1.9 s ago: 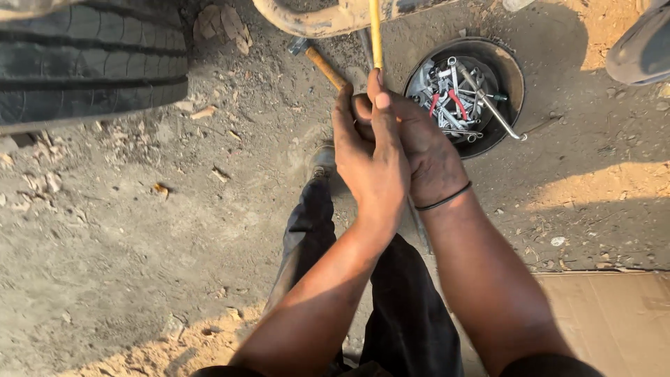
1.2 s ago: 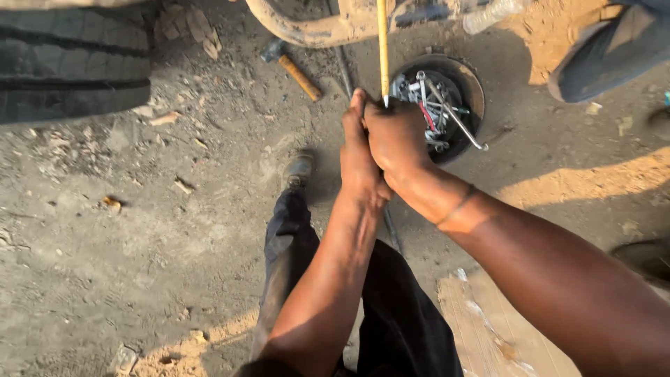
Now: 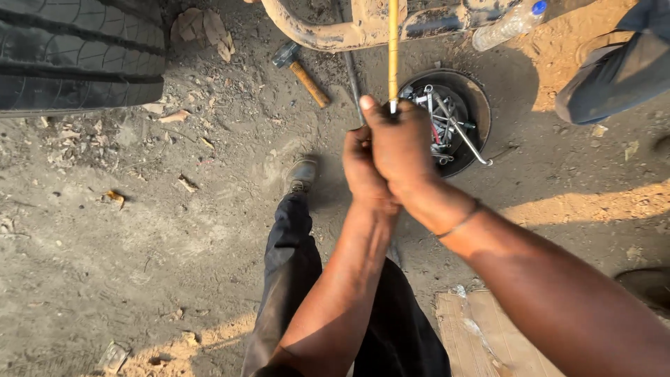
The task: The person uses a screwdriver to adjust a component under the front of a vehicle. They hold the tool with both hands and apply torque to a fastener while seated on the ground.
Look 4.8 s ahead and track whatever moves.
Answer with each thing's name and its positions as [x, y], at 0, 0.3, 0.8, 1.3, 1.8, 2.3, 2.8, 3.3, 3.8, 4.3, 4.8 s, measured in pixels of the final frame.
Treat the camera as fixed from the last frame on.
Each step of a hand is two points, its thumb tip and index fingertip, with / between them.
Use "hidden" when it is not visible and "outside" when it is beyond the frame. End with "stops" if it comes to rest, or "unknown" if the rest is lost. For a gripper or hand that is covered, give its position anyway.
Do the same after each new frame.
green-handled screwdriver with yellow shaft: [393, 94] [398, 85] [424, 96] [443, 77] [452, 101] [463, 95] [454, 101] [460, 105] [460, 96] [465, 101] [458, 99]
left hand: [359, 128]/[383, 124] [364, 98]/[383, 106] [426, 51]/[442, 52] [433, 34]/[450, 61] [448, 61]/[458, 71] [453, 66]/[472, 62] [456, 75]/[464, 65] [456, 89]/[458, 91] [466, 107]/[463, 101] [477, 108]/[476, 104] [461, 103]/[462, 101]
right hand: [361, 101]/[372, 126] [382, 102]/[380, 119] [435, 111]/[417, 138] [425, 117]/[424, 130] [470, 118]/[441, 138] [459, 103]/[458, 119] [461, 124]/[432, 143] [477, 136]/[449, 150] [458, 130]/[450, 135] [451, 141]/[445, 146] [473, 144]/[453, 154]

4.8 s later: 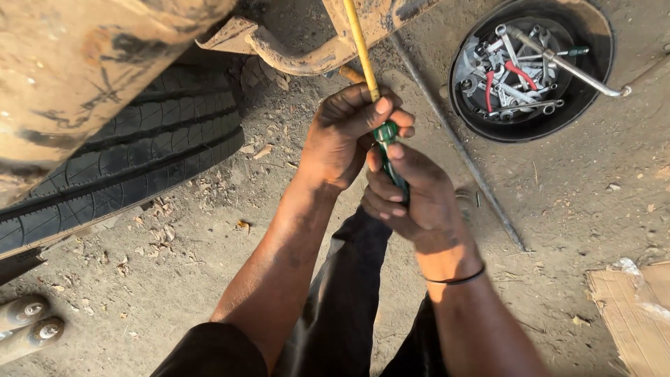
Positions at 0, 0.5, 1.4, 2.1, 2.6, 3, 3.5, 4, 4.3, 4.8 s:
green-handled screwdriver with yellow shaft: [377, 103] [387, 103] [391, 102] [397, 97] [385, 94] [398, 100] [389, 100] [381, 101] [388, 102] [398, 95]
left hand: [387, 103]/[397, 94] [389, 104]/[398, 98] [401, 121]/[422, 101] [381, 45]/[411, 110] [392, 61]/[397, 109] [387, 69]/[424, 105] [391, 72]/[410, 98] [391, 75]/[404, 98] [393, 72]/[413, 84] [398, 67]/[428, 80]
right hand: [403, 149]/[383, 166] [406, 159]/[387, 168] [400, 169]/[391, 171] [443, 172]/[407, 200] [422, 182]/[402, 185] [425, 173]/[411, 189] [440, 167]/[411, 191] [424, 161]/[407, 198] [428, 161]/[421, 206] [439, 156]/[414, 184]

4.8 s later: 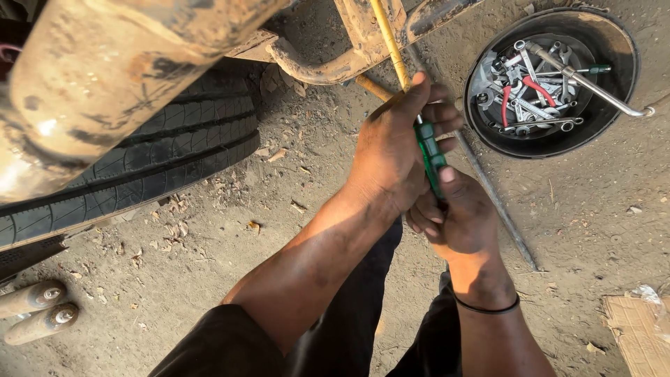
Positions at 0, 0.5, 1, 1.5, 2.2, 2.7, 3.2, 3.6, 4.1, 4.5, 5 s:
green-handled screwdriver with yellow shaft: [412, 105] [405, 106] [388, 117] [387, 114] [389, 114] [384, 115] [387, 118] [377, 120] stops
left hand: [414, 77]/[444, 91] [396, 54]/[403, 110] [354, 56]/[381, 125] [368, 68]/[391, 116] [357, 64]/[403, 88] [367, 54]/[383, 101] [357, 72]/[396, 101] [347, 68]/[364, 118] [348, 70]/[398, 108] [362, 65]/[384, 108] [353, 61]/[387, 97]
right hand: [451, 168]/[424, 195] [441, 176]/[415, 199] [435, 183]/[394, 206] [405, 180]/[398, 197] [412, 161]/[390, 176] [397, 171]/[376, 184] [392, 170]/[395, 173] [407, 172]/[378, 205] [397, 178]/[389, 192] [402, 180]/[388, 201] [413, 154]/[378, 191]

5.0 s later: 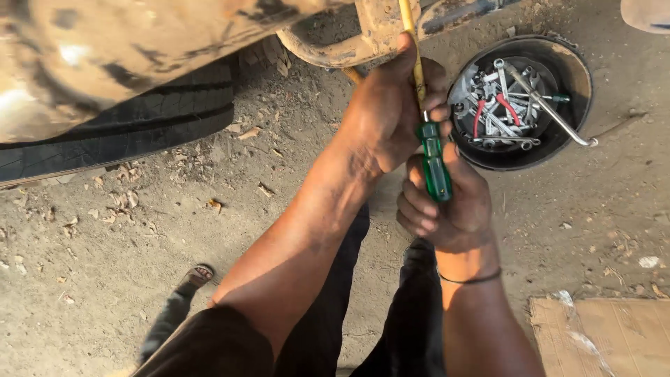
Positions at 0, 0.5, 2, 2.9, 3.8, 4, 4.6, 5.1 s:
green-handled screwdriver with yellow shaft: [423, 103] [416, 104] [420, 105] [406, 128] [420, 104] [415, 116] [402, 102] [401, 108]
left hand: [401, 39]/[430, 81] [392, 32]/[426, 67] [419, 88]/[435, 90] [408, 118]/[418, 118] [429, 104]/[435, 104] [426, 110]/[434, 118] [415, 104]/[417, 109] [406, 100]/[414, 103]
right hand: [454, 141]/[415, 174] [410, 137]/[412, 149] [428, 147]/[415, 149] [425, 149]/[389, 167] [408, 146]/[409, 144] [406, 154]/[409, 143] [390, 147]/[400, 134] [400, 142]/[391, 139]

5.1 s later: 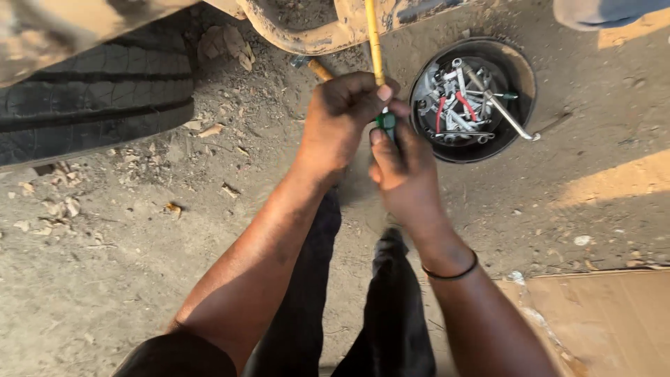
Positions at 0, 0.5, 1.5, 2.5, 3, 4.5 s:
green-handled screwdriver with yellow shaft: [383, 96] [366, 97] [356, 106] [358, 94] [369, 92] [394, 87]
left hand: [390, 87]/[396, 92] [369, 96]/[375, 101] [360, 107]/[370, 106] [361, 92]/[373, 92] [378, 90]/[384, 99] [400, 90]/[408, 93]
right hand: [383, 131]/[371, 129] [381, 134]/[362, 144] [346, 139]/[356, 124] [374, 133]/[356, 142] [388, 135]/[355, 154] [383, 136]/[384, 137]

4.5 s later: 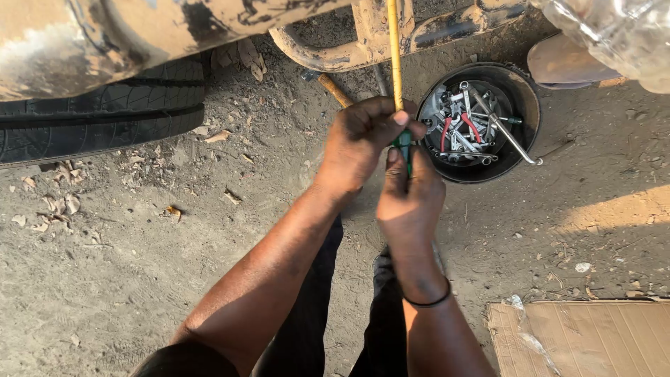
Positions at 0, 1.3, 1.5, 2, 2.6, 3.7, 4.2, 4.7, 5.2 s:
green-handled screwdriver with yellow shaft: [399, 108] [403, 112] [401, 118] [406, 124] [402, 122] stops
left hand: [405, 112]/[412, 115] [405, 115]/[411, 120] [400, 121]/[407, 127] [420, 136]/[411, 145] [426, 96]/[429, 118] [407, 84]/[427, 129] [408, 68]/[409, 137] [422, 88]/[413, 135] [416, 99]/[421, 128]
right hand: [386, 154]/[385, 155] [389, 146]/[389, 134] [428, 153]/[388, 157] [400, 164]/[399, 170] [402, 187]/[406, 178] [400, 194]/[391, 208] [436, 196]/[390, 216] [382, 215]/[374, 205] [389, 202]/[404, 212]

